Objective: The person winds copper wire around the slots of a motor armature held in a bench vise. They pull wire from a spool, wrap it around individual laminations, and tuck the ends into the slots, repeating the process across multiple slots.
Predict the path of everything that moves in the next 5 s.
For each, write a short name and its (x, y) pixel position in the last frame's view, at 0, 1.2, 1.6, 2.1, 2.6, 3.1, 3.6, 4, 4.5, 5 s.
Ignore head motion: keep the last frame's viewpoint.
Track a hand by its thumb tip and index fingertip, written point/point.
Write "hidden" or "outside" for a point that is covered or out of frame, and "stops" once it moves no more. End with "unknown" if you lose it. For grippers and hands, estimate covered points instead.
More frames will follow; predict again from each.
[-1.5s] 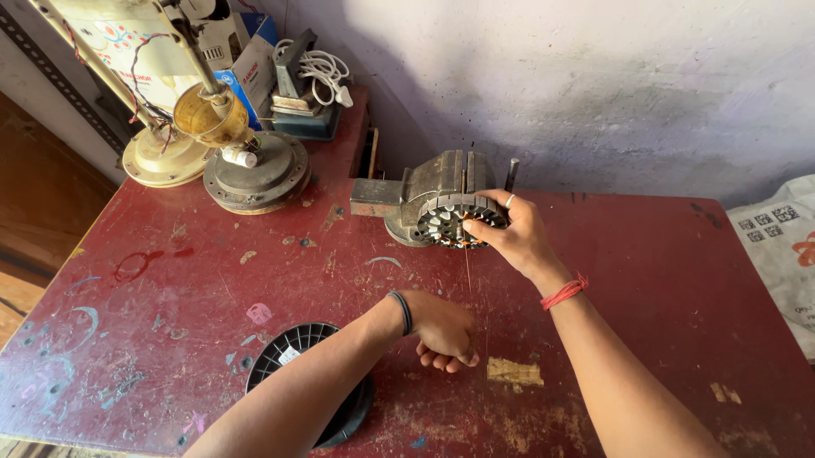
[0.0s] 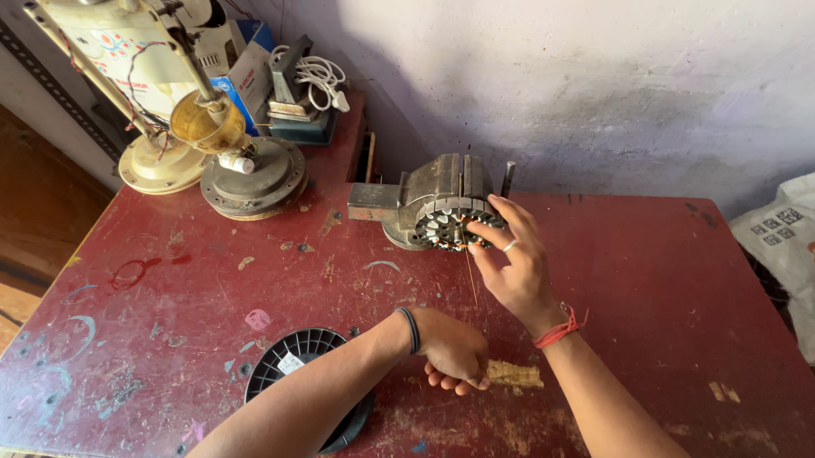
thin copper wire: (474, 288) (474, 226) (475, 223) (475, 213) (462, 220) (460, 227) (463, 257) (470, 274) (475, 261) (461, 305)
left hand: (492, 385)/(454, 393) (466, 218)/(467, 236) (465, 224)/(459, 252) (462, 221)/(460, 250) (465, 242)/(456, 269) (463, 262)/(449, 287) (461, 306)/(440, 315) (474, 346)/(454, 346) (485, 354)/(472, 356) (460, 223)/(451, 178)
right hand: (472, 246)/(475, 224) (482, 228)/(484, 216) (488, 217)/(487, 210) (488, 186)/(487, 181) (474, 189)/(473, 180) (465, 191)/(466, 183) (481, 190)/(477, 181) (498, 243)/(497, 235) (484, 293)/(480, 289) (462, 403)/(459, 404)

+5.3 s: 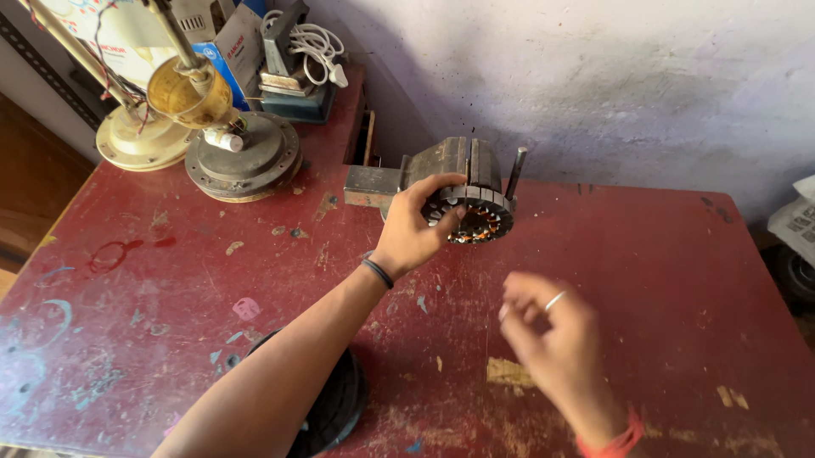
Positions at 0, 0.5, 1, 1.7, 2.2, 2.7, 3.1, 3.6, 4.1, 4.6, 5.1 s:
thin copper wire: (463, 248) (479, 229) (476, 229) (468, 221) (480, 219) (484, 203) (477, 201) (469, 205) (463, 210) stops
left hand: (462, 212)/(464, 181) (464, 227)/(468, 192) (470, 231)/(460, 242) (457, 239)/(463, 231) (469, 208)/(465, 197) (475, 223)/(476, 213) (469, 209)/(463, 216) (468, 210)/(461, 222) (459, 218)/(451, 236) (461, 234)/(455, 243) (470, 256)/(456, 271)
right hand: (506, 311)/(508, 285) (489, 223)/(490, 176) (482, 222)/(506, 194) (478, 214)/(466, 199) (491, 242)/(485, 230) (498, 191)/(494, 184) (487, 178)/(490, 172) (480, 202)/(476, 180) (472, 207)/(469, 181) (466, 216)/(462, 190) (471, 220)/(467, 195)

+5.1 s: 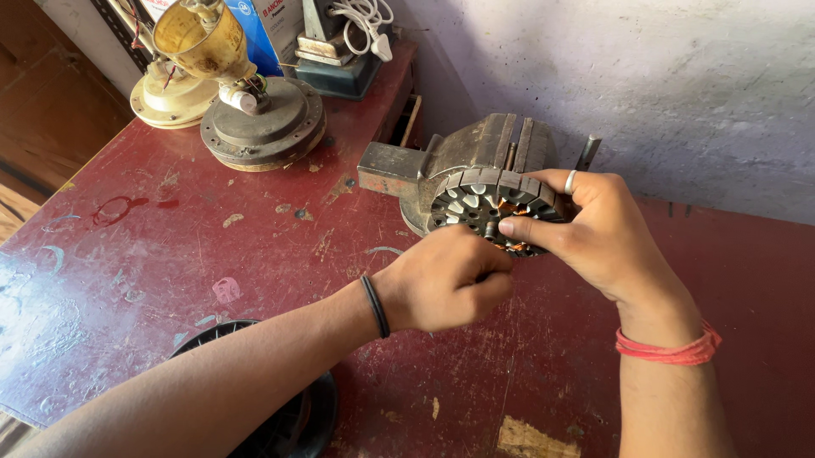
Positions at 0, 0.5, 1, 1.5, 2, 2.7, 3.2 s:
thin copper wire: (498, 223) (502, 225) (499, 225) (499, 227) (513, 226) (524, 203) (526, 203)
left hand: (497, 281)/(474, 299) (504, 291)/(476, 305) (500, 302)/(478, 304) (515, 293)/(509, 287) (489, 233)/(512, 198) (509, 224)/(514, 214) (512, 225)/(513, 210)
right hand: (508, 229)/(509, 194) (510, 215)/(514, 156) (518, 219)/(523, 175) (525, 240)/(506, 210) (526, 247)/(522, 231) (545, 175)/(539, 167) (541, 172)/(540, 159)

